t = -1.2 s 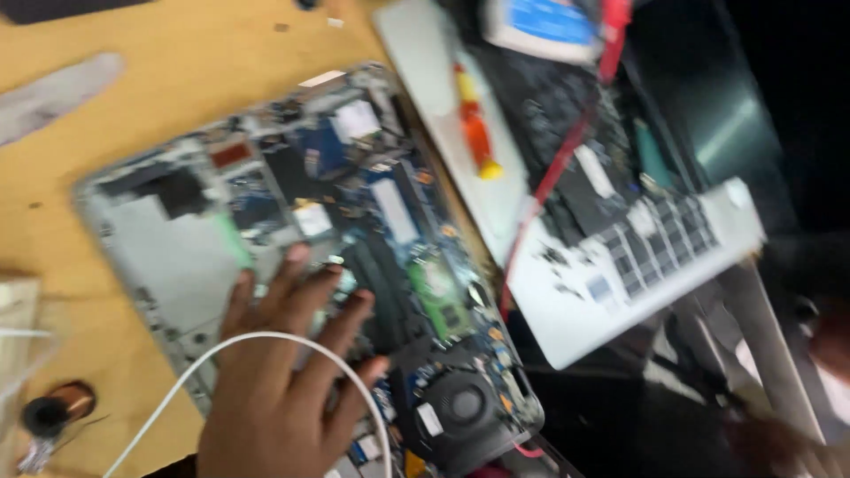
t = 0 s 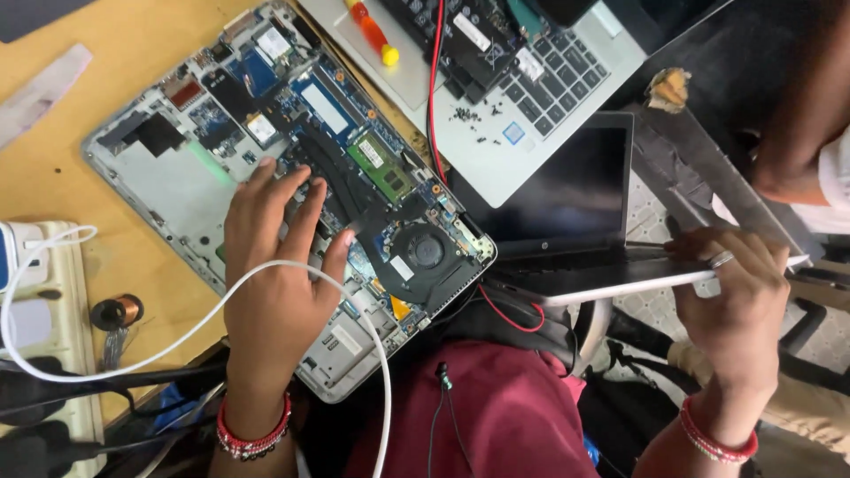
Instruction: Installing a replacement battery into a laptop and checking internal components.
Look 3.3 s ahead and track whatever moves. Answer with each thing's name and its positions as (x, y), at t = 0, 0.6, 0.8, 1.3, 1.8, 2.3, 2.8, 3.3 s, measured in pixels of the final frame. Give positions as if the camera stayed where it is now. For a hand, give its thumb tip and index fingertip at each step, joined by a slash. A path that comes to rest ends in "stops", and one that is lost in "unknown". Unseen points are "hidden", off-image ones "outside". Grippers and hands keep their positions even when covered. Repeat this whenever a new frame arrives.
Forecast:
HP laptop with black keyboard: (558, 262) (557, 255) (566, 253) (563, 248) (559, 247) (555, 241) (540, 236) (544, 240)
right hand: (685, 250)/(680, 255) (681, 255)/(675, 256) (689, 257)/(683, 258) (690, 254)/(680, 264) (682, 255)/(667, 261) (671, 237)/(662, 266) (652, 239)/(642, 265) (633, 265)/(648, 270)

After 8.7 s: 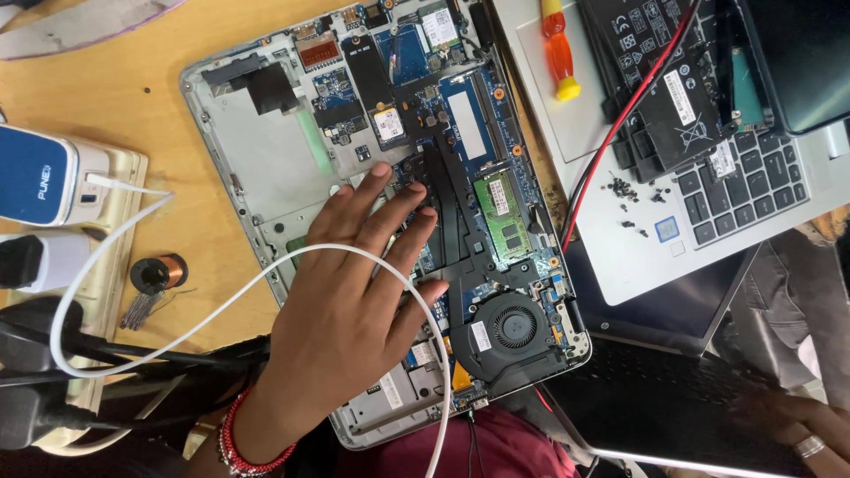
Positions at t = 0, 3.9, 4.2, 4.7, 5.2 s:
left hand: (448, 284)/(433, 219) (421, 265)/(408, 246) (419, 267)/(407, 247) stops

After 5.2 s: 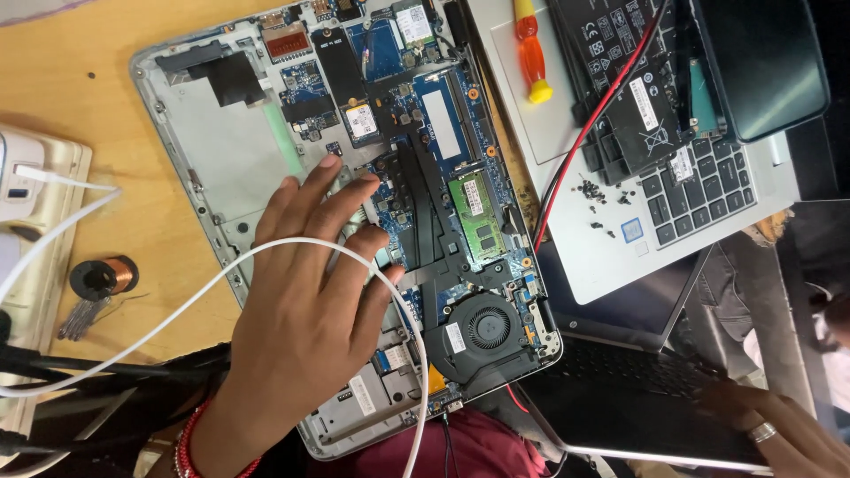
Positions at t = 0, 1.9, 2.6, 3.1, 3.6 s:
HP laptop with black keyboard: (592, 345) (661, 347) (669, 349) (659, 349) (656, 348)
right hand: outside/(726, 382) (785, 413)/(745, 408) (767, 398)/(744, 412) (776, 406)/(739, 417) (779, 409)/(738, 418)

